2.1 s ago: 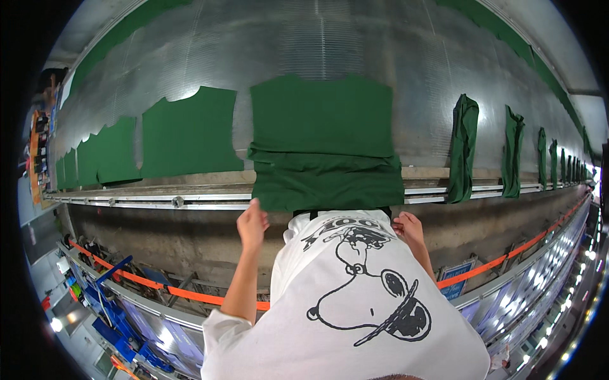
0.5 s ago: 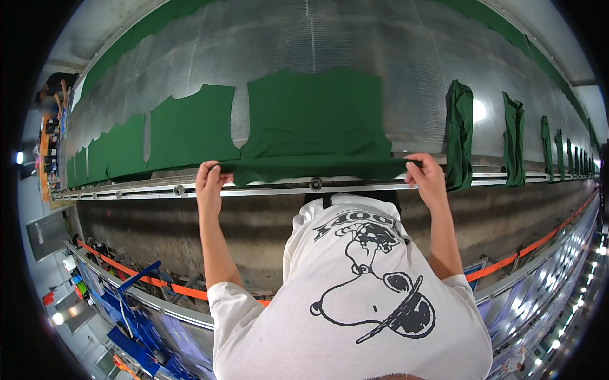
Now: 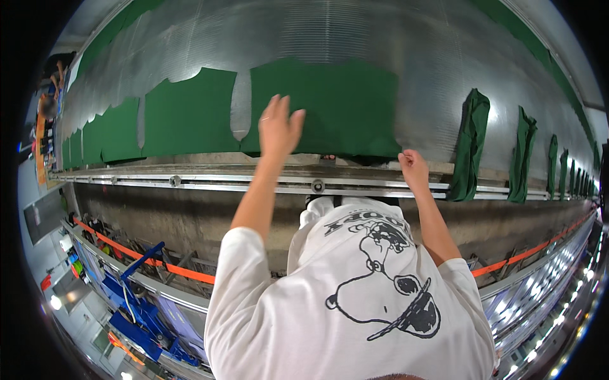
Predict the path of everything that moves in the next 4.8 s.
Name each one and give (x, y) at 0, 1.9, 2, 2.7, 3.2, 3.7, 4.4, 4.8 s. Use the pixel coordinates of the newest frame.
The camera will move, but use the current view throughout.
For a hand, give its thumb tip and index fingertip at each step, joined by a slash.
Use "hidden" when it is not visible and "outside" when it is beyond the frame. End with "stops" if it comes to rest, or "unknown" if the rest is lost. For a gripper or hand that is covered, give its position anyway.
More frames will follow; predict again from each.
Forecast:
green fabric shirt panel: (324, 109) (337, 103) stops
green fabric shirt panel: (469, 145) (469, 145) (469, 145) (469, 145) (475, 151) (474, 181) (501, 194) (493, 186)
left hand: (300, 113)/(285, 99) (322, 109)/(302, 89) (336, 115)/(318, 92) (446, 153)/(440, 148) (451, 148)/(448, 145) (431, 186)/(434, 185) (432, 195)/(429, 198) (431, 191)/(422, 197)
right hand: (398, 155)/(404, 153) (435, 176)/(436, 170) (440, 176)/(441, 171) (471, 164)/(471, 162) (495, 161)/(492, 156) (497, 195)/(489, 192) (518, 190)/(512, 186) (523, 188)/(519, 184)

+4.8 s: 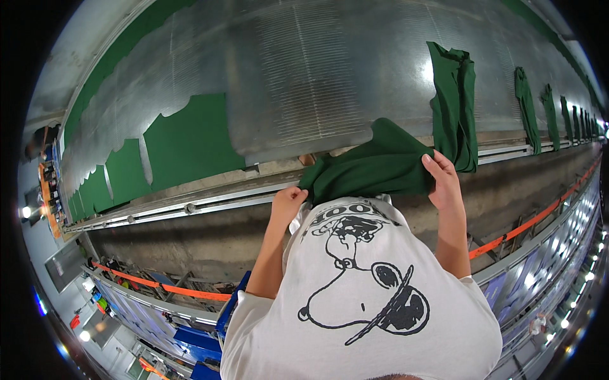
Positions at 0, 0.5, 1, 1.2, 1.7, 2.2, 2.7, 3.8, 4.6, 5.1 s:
green fabric shirt panel: (369, 167) (341, 165) (316, 108) (318, 112) (320, 115) (320, 117) stops
left hand: (301, 190)/(298, 197) (242, 172)/(232, 155) (225, 106)/(223, 98) (246, 108)/(244, 103) (248, 115)/(247, 111) (246, 120)/(246, 117) (247, 123)/(246, 118) (248, 126)/(248, 123) (252, 126)/(247, 121) (301, 91)/(281, 73)
right hand: (425, 156)/(417, 152) (418, 137)/(413, 139) (398, 73)/(394, 77) (381, 85)/(379, 90) (387, 96)/(385, 100) (388, 102)/(385, 105) (389, 104)/(387, 107) (389, 108)/(386, 111) (387, 111)/(387, 115) (388, 115)/(387, 118)

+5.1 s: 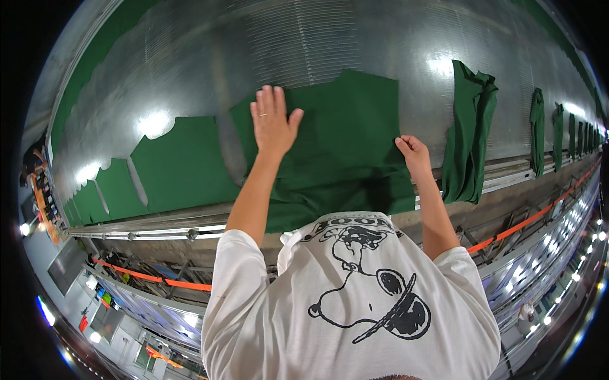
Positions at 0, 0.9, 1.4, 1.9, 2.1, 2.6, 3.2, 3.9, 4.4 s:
green fabric shirt panel: (329, 149) (329, 148) (330, 151) (324, 153) (327, 167) (339, 228) (325, 147) (318, 133) (322, 137)
left hand: (303, 112)/(279, 89) (297, 123)/(276, 103) (312, 150)/(298, 128) (266, 227)/(267, 225) (268, 232)/(269, 239) (225, 272)/(212, 260) (263, 197)/(263, 193) (250, 187)/(246, 188) (300, 149)/(284, 126)
right hand: (397, 139)/(396, 141) (404, 158)/(406, 149) (427, 175)/(427, 170) (401, 201)/(402, 202) (411, 212)/(412, 216) (449, 239)/(456, 223) (399, 183)/(400, 173) (413, 162)/(414, 163) (412, 164)/(412, 159)

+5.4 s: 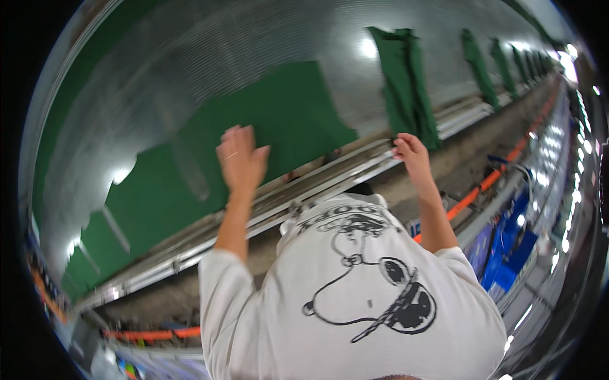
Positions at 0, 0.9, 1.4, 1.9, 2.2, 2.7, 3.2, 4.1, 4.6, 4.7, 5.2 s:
green fabric shirt panel: (405, 87) (419, 95) (431, 94) (441, 123) (443, 126) (444, 134) (455, 113) (406, 78) stops
left hand: (268, 150)/(252, 130) (389, 127)/(385, 132) (396, 122)/(388, 120) (415, 142)/(417, 149) (412, 152)/(407, 147) (402, 163)/(396, 155) (382, 125)/(372, 120) (334, 84)/(338, 94) (334, 90)/(338, 100) stops
right hand: (400, 140)/(398, 135) (453, 107)/(448, 105) (473, 101)/(467, 100) (460, 117)/(452, 123) (463, 125)/(456, 128) (459, 129)/(457, 131) (479, 94)/(475, 96) (436, 63)/(434, 66) (438, 67)/(435, 70) stops

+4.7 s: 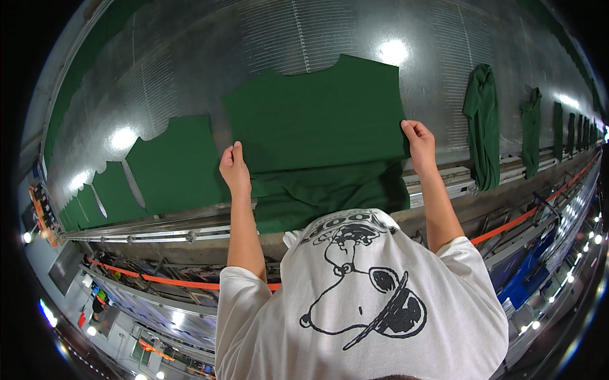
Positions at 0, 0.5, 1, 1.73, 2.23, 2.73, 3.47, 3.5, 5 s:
left hand: (236, 142)/(242, 150) (237, 144)/(243, 150) (238, 146)/(243, 153) (239, 149)/(244, 153) (240, 150)/(244, 155) (241, 151)/(245, 156) (240, 151)/(245, 157) (240, 151)/(245, 156) (244, 153)/(243, 162)

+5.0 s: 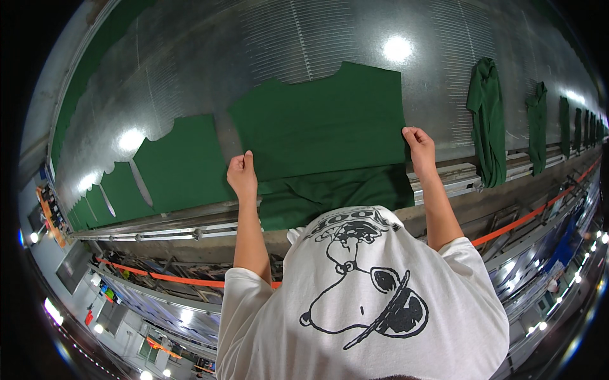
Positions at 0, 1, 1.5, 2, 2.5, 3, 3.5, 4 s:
green fabric shirt panel: (325, 146) (330, 145) (321, 140) (323, 142) (325, 147) (319, 233) (330, 197) (329, 128)
left hand: (248, 151)/(248, 160) (345, 105)/(328, 75) (412, 125)/(406, 94) (235, 186)/(212, 185) (275, 218)/(276, 223) (233, 273)/(227, 272) (225, 249)/(225, 245) (269, 181)/(264, 181)
right hand: (405, 128)/(402, 131) (410, 144)/(411, 140) (414, 147)/(417, 138) (424, 183)/(422, 183) (403, 197)/(404, 201) (455, 254)/(464, 241) (446, 234)/(450, 229) (411, 164)/(414, 158)

